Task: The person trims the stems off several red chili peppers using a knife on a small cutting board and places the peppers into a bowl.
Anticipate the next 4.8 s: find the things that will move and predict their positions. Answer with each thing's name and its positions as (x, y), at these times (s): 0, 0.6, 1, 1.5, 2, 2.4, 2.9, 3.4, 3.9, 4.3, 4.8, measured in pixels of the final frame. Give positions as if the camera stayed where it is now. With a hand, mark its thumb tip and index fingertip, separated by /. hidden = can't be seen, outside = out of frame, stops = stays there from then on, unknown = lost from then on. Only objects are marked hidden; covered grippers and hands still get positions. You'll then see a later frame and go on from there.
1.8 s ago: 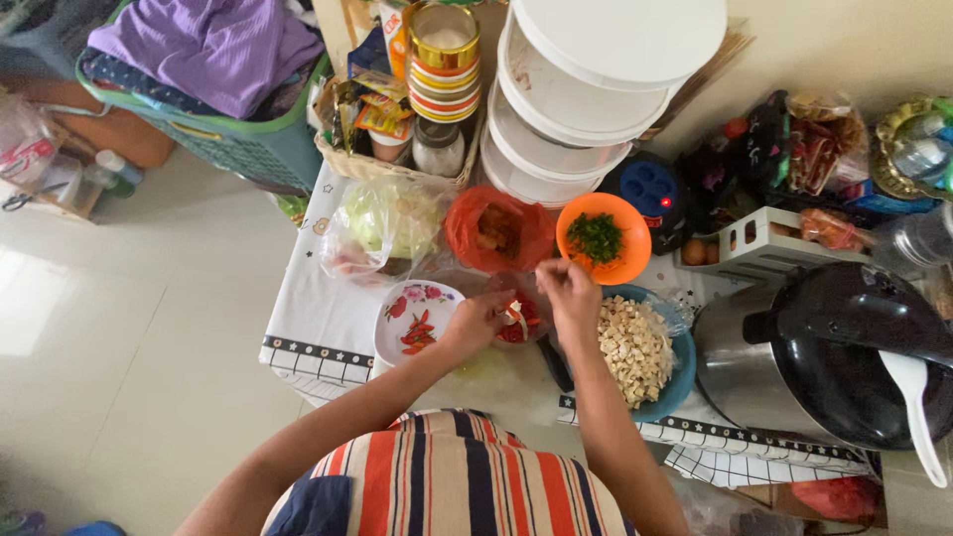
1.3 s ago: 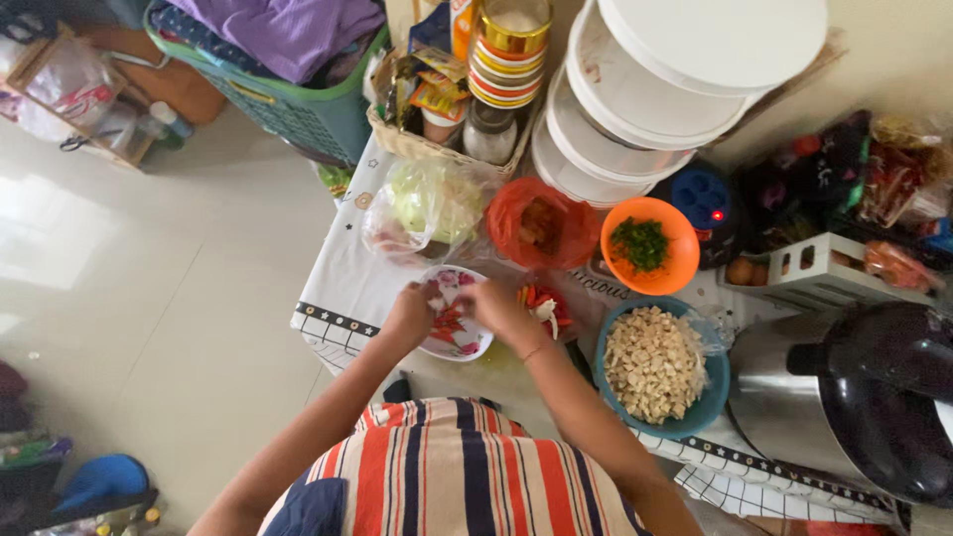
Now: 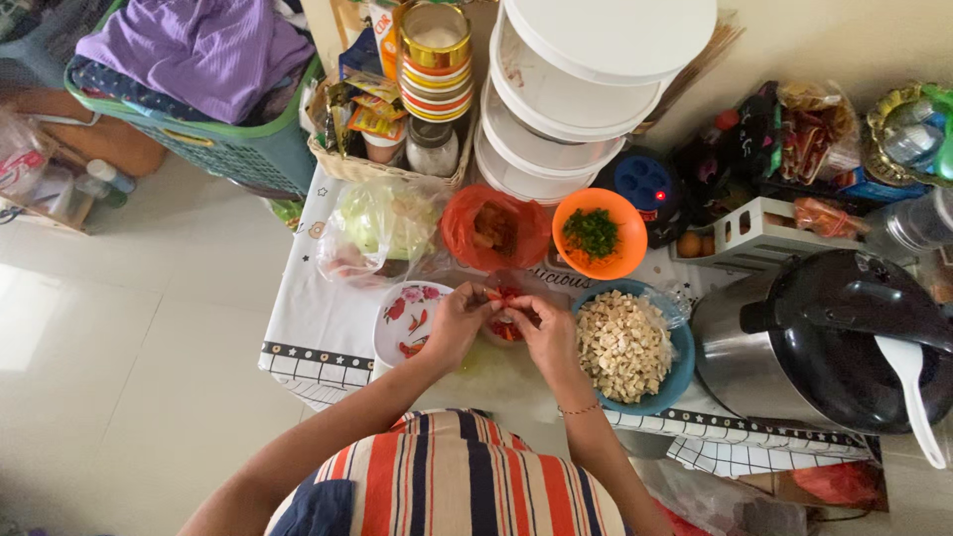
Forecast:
red chili pepper: (421, 320) (421, 320) (421, 320) (421, 320) (421, 320) (421, 320) (420, 323) (469, 293) (520, 291) (525, 298) (530, 296)
left hand: (497, 302)/(496, 299) (500, 295)/(504, 298) (509, 300)/(504, 298) (497, 303)/(496, 303) (513, 314)/(500, 293) (404, 296)/(407, 282) (406, 347)/(412, 329) (466, 302)/(462, 294) (510, 290)/(511, 291) (516, 294)/(519, 300) (526, 310)/(518, 298)
right hand: (509, 311)/(513, 303) (525, 301)/(520, 304) (521, 300)/(519, 302) (525, 308)/(522, 307) (535, 256)/(536, 254) (482, 236)/(485, 230) (422, 345)/(425, 342) (476, 300)/(475, 294) (525, 297)/(524, 297) (535, 298)/(532, 295) (534, 291)/(530, 295)

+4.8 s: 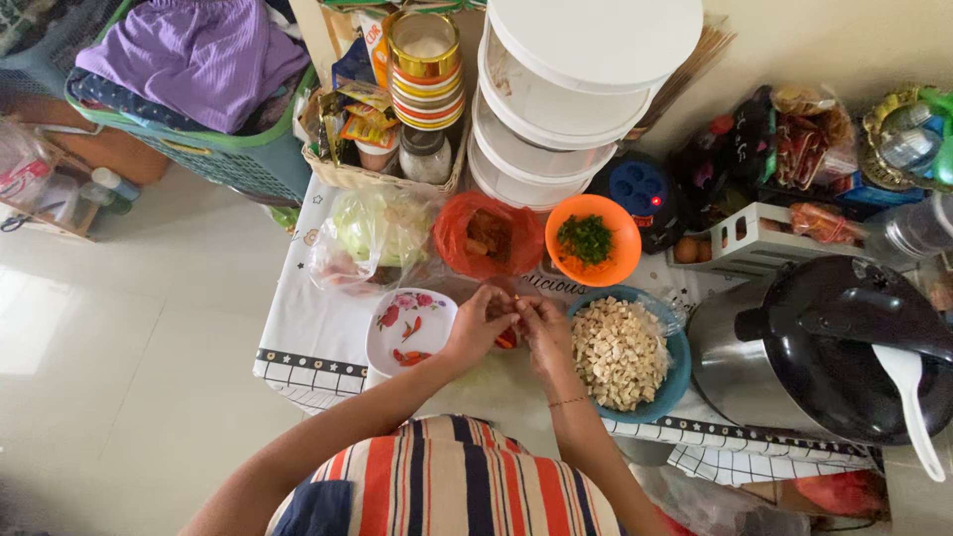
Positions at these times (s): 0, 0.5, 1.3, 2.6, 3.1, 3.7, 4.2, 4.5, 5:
red chili pepper: hidden hidden hidden hidden (400, 337) (457, 305) (498, 309) stops
left hand: (512, 319)/(504, 307) (475, 293)/(469, 290) (500, 312)/(497, 304) (403, 310)/(412, 298) (396, 347)/(398, 328) (456, 313)/(452, 305) (493, 310)/(490, 298) (496, 303)/(490, 293) (495, 311)/(492, 303)
right hand: (520, 300)/(516, 303) (498, 236)/(500, 220) (513, 307)/(512, 306) (473, 242)/(466, 222) (410, 333)/(409, 334) (463, 306)/(459, 304) (506, 308)/(503, 309) stops

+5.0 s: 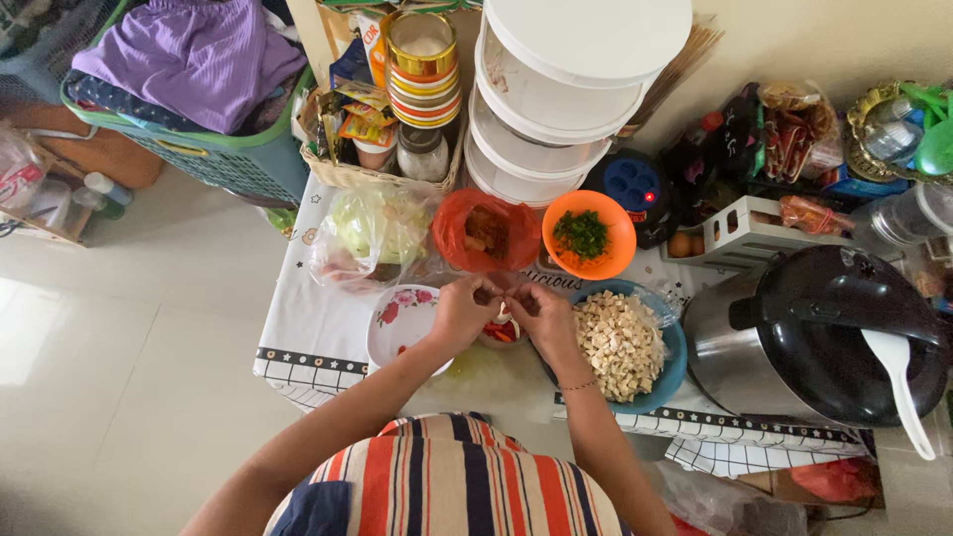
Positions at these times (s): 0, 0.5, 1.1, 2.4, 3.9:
red chili pepper: (503, 296) (514, 300) (469, 261) (490, 303) hidden
orange-red chili pepper: (402, 350) (402, 350) (402, 350) (402, 350) (424, 310)
left hand: (499, 303)/(496, 295) (498, 304)/(499, 301) (467, 266)/(465, 259) (486, 313)/(494, 293) (422, 310)/(424, 305)
right hand: (509, 301)/(512, 300) (521, 289)/(518, 289) (475, 261)/(472, 259) (534, 280)/(531, 280) (431, 314)/(428, 304)

